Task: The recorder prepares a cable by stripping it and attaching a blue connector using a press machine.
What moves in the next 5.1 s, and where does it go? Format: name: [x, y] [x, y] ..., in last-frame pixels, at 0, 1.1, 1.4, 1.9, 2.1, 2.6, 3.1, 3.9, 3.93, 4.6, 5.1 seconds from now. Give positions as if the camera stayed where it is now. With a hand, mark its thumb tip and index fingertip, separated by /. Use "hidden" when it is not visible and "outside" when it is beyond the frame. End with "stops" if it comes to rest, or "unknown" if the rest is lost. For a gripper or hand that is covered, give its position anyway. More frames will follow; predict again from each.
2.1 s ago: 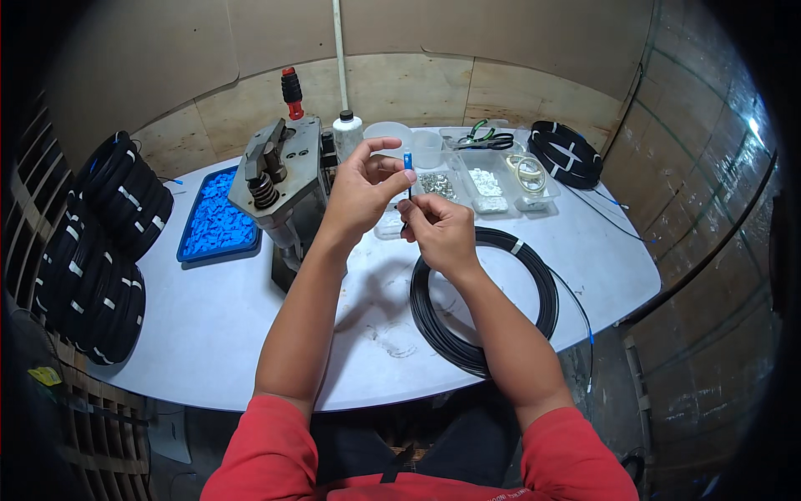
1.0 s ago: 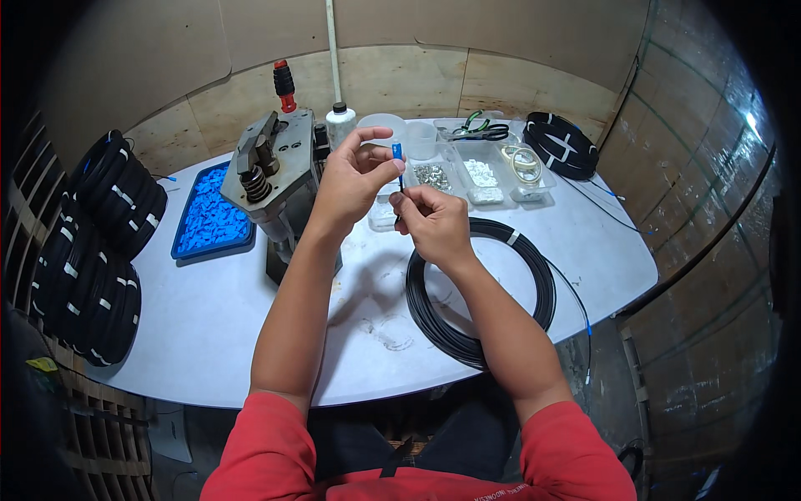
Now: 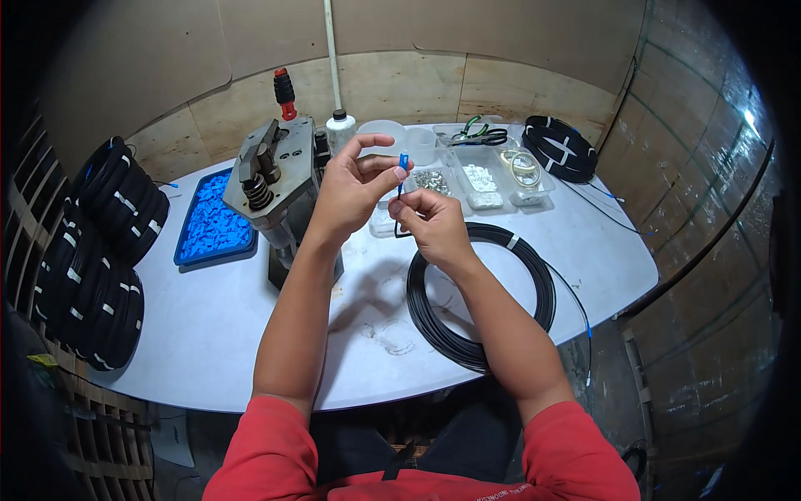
left hand: [403, 171]/[392, 144] [399, 170]/[389, 143] [398, 169]/[391, 146] [399, 170]/[400, 160] [399, 168]/[399, 160] [400, 168]/[401, 161] [401, 170]/[401, 163] [400, 173]/[401, 168] stops

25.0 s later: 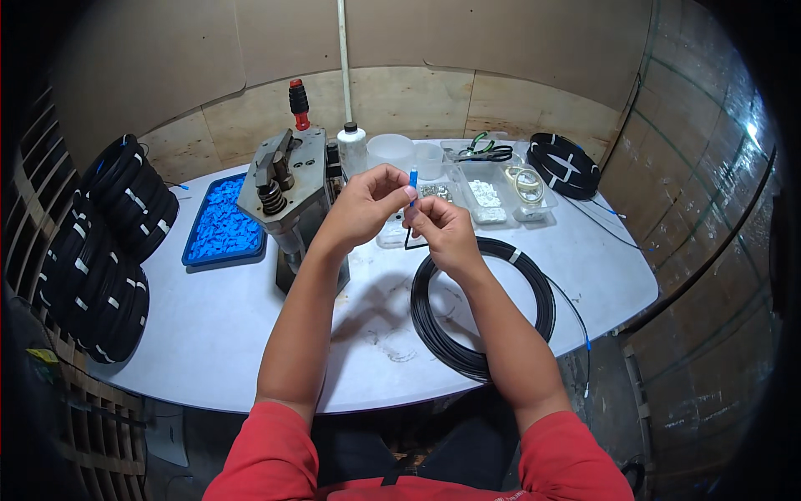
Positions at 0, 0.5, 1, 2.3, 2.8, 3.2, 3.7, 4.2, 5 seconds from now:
blue cable connector: [413, 182] [431, 172] [478, 288] [450, 341] [454, 318] [460, 318] [499, 299] [564, 265] hidden
black cable coil with white tape: [483, 308] [486, 311] [484, 314] [488, 285] [497, 269] [505, 270] [583, 219] [581, 235] [513, 269]
left hand: [414, 195]/[412, 194] [430, 293]/[423, 269] [424, 286]/[421, 274] [421, 259]/[413, 225] [438, 219]/[426, 221] [462, 227]/[445, 219] [615, 235]/[591, 219] [564, 198]/[550, 183] [462, 217]/[456, 212]
right hand: [408, 212]/[406, 218] [420, 201]/[417, 202] [459, 297]/[461, 292] [539, 276]/[550, 263] [548, 264]/[548, 247] [554, 274]/[557, 258] [533, 271]/[589, 241] [584, 199]/[596, 140] [557, 250]/[556, 252]

